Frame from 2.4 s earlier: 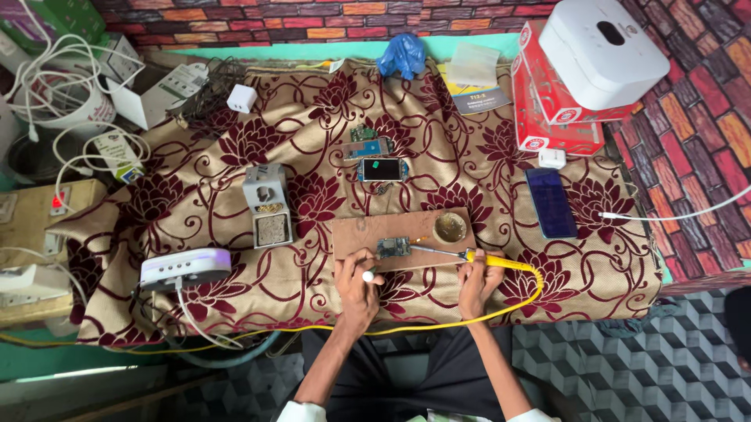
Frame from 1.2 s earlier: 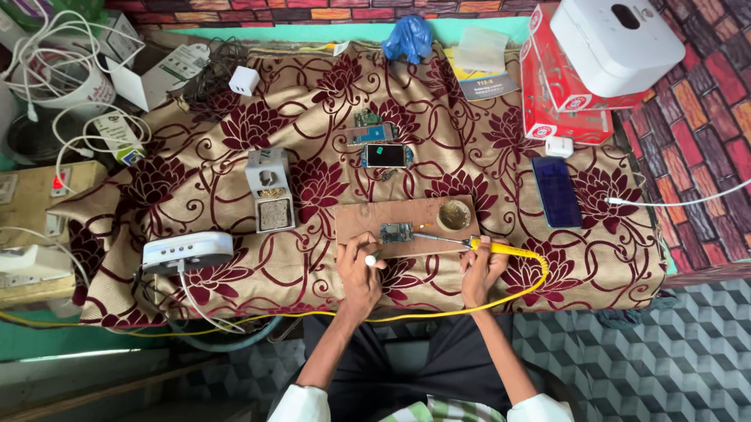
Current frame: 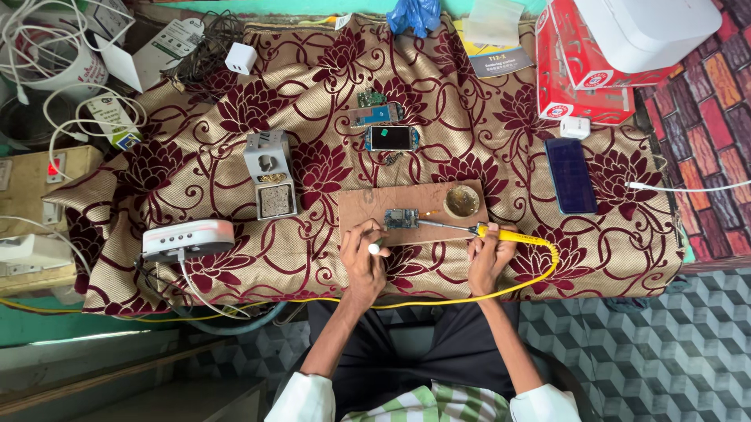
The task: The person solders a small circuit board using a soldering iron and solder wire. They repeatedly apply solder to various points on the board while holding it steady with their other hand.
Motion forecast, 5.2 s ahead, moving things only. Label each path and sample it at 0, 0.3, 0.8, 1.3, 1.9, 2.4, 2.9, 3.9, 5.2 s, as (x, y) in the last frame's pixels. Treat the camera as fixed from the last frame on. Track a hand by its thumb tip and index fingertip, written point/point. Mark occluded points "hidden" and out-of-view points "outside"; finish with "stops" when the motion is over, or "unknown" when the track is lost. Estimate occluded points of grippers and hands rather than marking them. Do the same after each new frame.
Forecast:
yellow soldering iron: (483, 231) (484, 231) (485, 232) (493, 234) (493, 230) (486, 231) (485, 231) (492, 237) (471, 208)
left hand: (393, 241)/(383, 233) (394, 241)/(382, 234) (392, 247)/(382, 238) (394, 242)/(384, 236) (384, 242)/(383, 235) (384, 243)/(383, 233) (383, 240)/(383, 231) (399, 245)/(385, 234) (374, 231)/(380, 223)
right hand: (493, 225)/(490, 234) (493, 225)/(491, 234) (493, 226)/(492, 234) (505, 228)/(497, 233) (508, 226)/(500, 231) (497, 224)/(495, 235) (495, 224)/(490, 237) (507, 225)/(500, 241) (454, 207)/(470, 213)

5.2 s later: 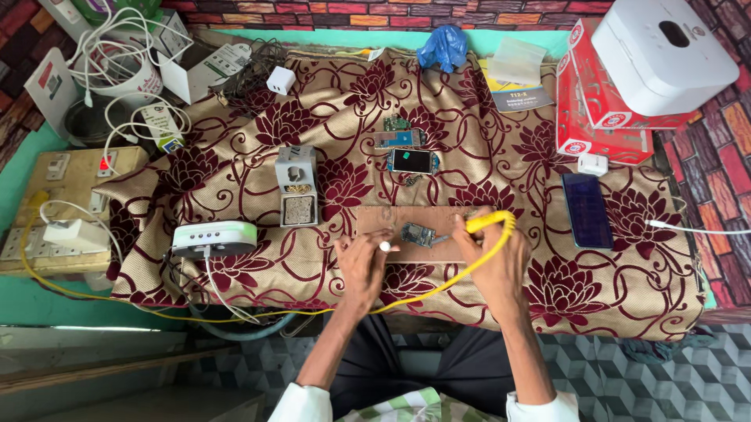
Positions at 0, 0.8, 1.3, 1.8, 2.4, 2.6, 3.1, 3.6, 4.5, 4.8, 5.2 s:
yellow soldering iron: (474, 225) (458, 231) (464, 229) (462, 235) (471, 231) (468, 236) (456, 231) (458, 231) (431, 240) (430, 243) (456, 284)
green and white screwdriver: (387, 244) (391, 262) (400, 273) (379, 255) (383, 251) stops
left hand: (382, 244)/(388, 236) (377, 290)/(393, 279) (384, 289)/(396, 283) (368, 260)/(382, 252) (372, 263)/(387, 256) (372, 266)/(384, 258) (390, 267)/(399, 251) (464, 243)/(480, 223) (418, 242)/(434, 232) (417, 277)/(442, 275) (471, 328)/(491, 344)
right hand: (458, 223)/(472, 230) (440, 238)/(448, 233) (450, 237)/(450, 231) (455, 242)/(454, 231) (463, 240)/(466, 230) (459, 241)/(463, 231) (447, 240)/(454, 227) (450, 241)/(455, 228) (633, 376)/(703, 331) (650, 400)/outside (532, 353)/(617, 345)

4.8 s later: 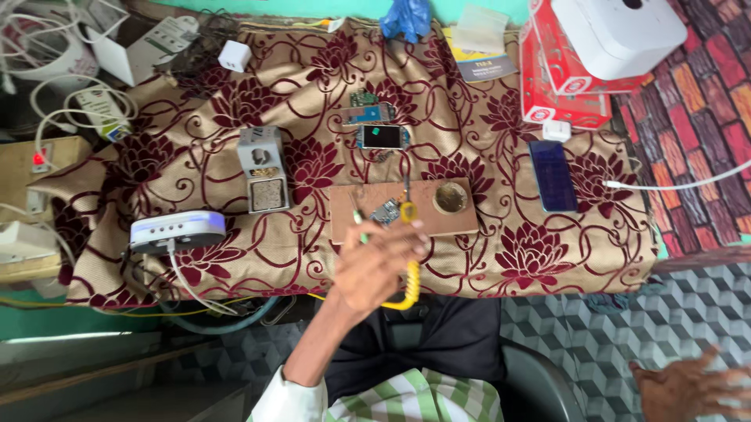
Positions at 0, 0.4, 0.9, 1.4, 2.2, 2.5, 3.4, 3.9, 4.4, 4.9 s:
yellow soldering iron: (408, 217) (438, 258) (454, 264) (408, 257) (337, 232) (347, 220) (355, 220) (344, 222) (343, 212) (354, 212)
left hand: (397, 253)/(423, 250) (455, 301)/(477, 315) (471, 322)/(491, 316) (420, 275)/(422, 277) (341, 251)/(336, 238) (335, 243)/(336, 227) (333, 242)/(335, 224) (312, 256)/(316, 235) (329, 255)/(328, 238) (321, 246)/(326, 224)
right hand: (623, 346)/(723, 344) (515, 316)/(594, 300) (459, 299)/(510, 269) (611, 372)/(658, 363) (470, 347)/(554, 297) (634, 343)/(660, 329) (572, 330)/(601, 313) (415, 235)/(392, 212) (433, 214)/(456, 184) (534, 169)/(567, 143)

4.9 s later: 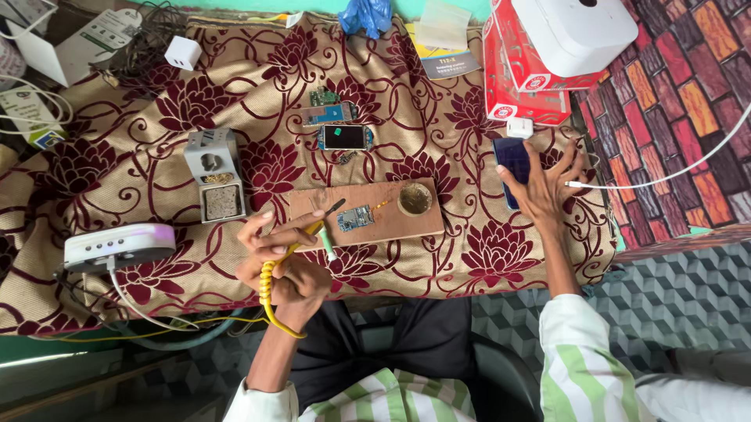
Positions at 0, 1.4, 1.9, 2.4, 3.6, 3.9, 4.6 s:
yellow soldering iron: (312, 229) (433, 269) (489, 256) (486, 264) (527, 263) (517, 272) (482, 230)
small blue circuit board: (356, 218) (356, 218) (372, 210) (382, 220) (384, 224) (382, 226) (368, 229)
left hand: (275, 268)/(283, 242) (452, 331)/(459, 323) (366, 250)/(352, 225) (351, 232)/(360, 213) (363, 221)/(363, 203) (369, 228)/(363, 199) (325, 268)/(330, 253)
right hand: (498, 174)/(528, 148) (443, 275)/(455, 269) (496, 272)/(501, 259) (493, 283)/(501, 269) (538, 281)/(540, 265) (538, 295)/(528, 275) (516, 238)/(494, 228)

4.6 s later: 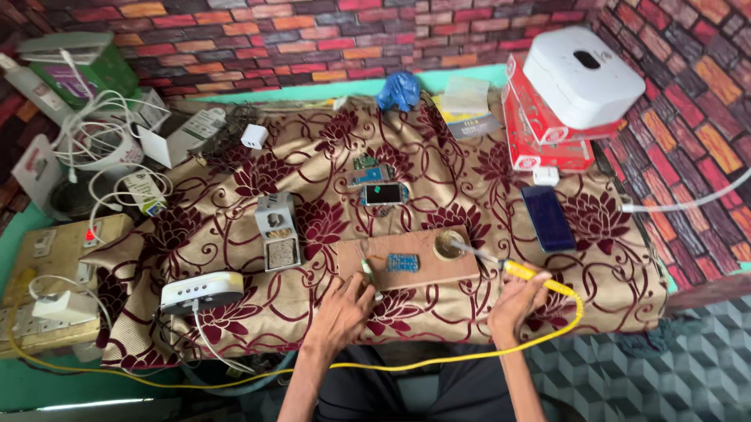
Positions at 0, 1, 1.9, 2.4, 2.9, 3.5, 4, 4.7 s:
yellow soldering iron: (514, 268) (526, 275) (510, 291) (502, 284) (495, 279) (494, 259) (502, 261) (473, 274)
green and white screwdriver: (367, 271) (386, 243) (370, 234) (381, 242) (372, 248) (370, 254) (366, 253) (372, 257)
left hand: (365, 303)/(370, 290) (381, 243)/(388, 243) (365, 230)/(374, 227) (372, 240)/(383, 237) (364, 244)/(377, 240) (366, 256)/(378, 253) (368, 255)/(372, 249) (376, 260)/(379, 255)
right hand: (548, 275)/(526, 267) (555, 289)/(535, 269) (537, 306)/(519, 284) (524, 299)/(508, 277) (528, 290)/(505, 272) (507, 256)/(500, 253) (527, 261)/(508, 256) (498, 267)/(478, 269)

